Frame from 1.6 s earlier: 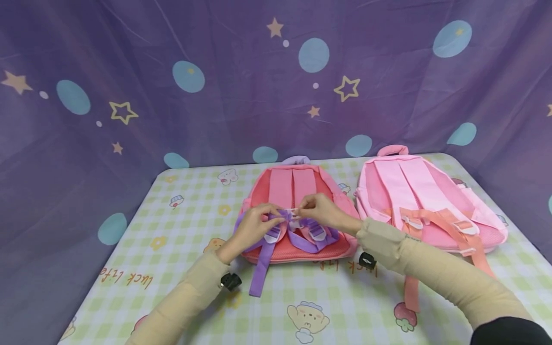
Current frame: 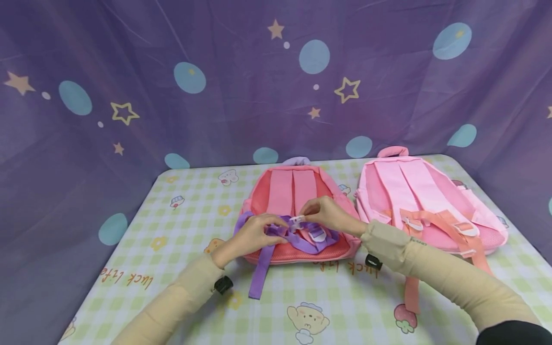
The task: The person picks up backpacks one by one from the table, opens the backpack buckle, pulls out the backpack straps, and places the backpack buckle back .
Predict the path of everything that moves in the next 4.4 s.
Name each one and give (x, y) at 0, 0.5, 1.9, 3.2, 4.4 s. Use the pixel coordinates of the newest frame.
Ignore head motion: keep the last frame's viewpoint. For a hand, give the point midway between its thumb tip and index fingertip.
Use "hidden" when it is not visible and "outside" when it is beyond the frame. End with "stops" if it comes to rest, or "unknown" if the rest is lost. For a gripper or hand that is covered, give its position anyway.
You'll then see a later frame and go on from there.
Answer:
white plastic buckle: (298, 219) (298, 220) (298, 225) (303, 232) (305, 245)
left hand: (281, 234) (280, 222) (284, 214) (278, 210) (278, 211)
right hand: (293, 218) (294, 219) (293, 223) (298, 230) (300, 243)

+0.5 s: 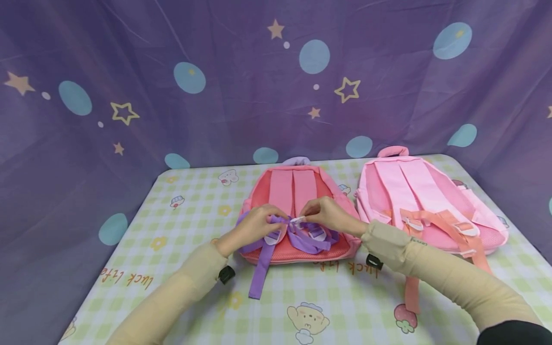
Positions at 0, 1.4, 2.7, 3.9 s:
white plastic buckle: (298, 220) (298, 225) (303, 232) (305, 245)
left hand: (280, 222) (284, 213) (278, 210) (279, 211)
right hand: (294, 219) (294, 223) (298, 230) (300, 242)

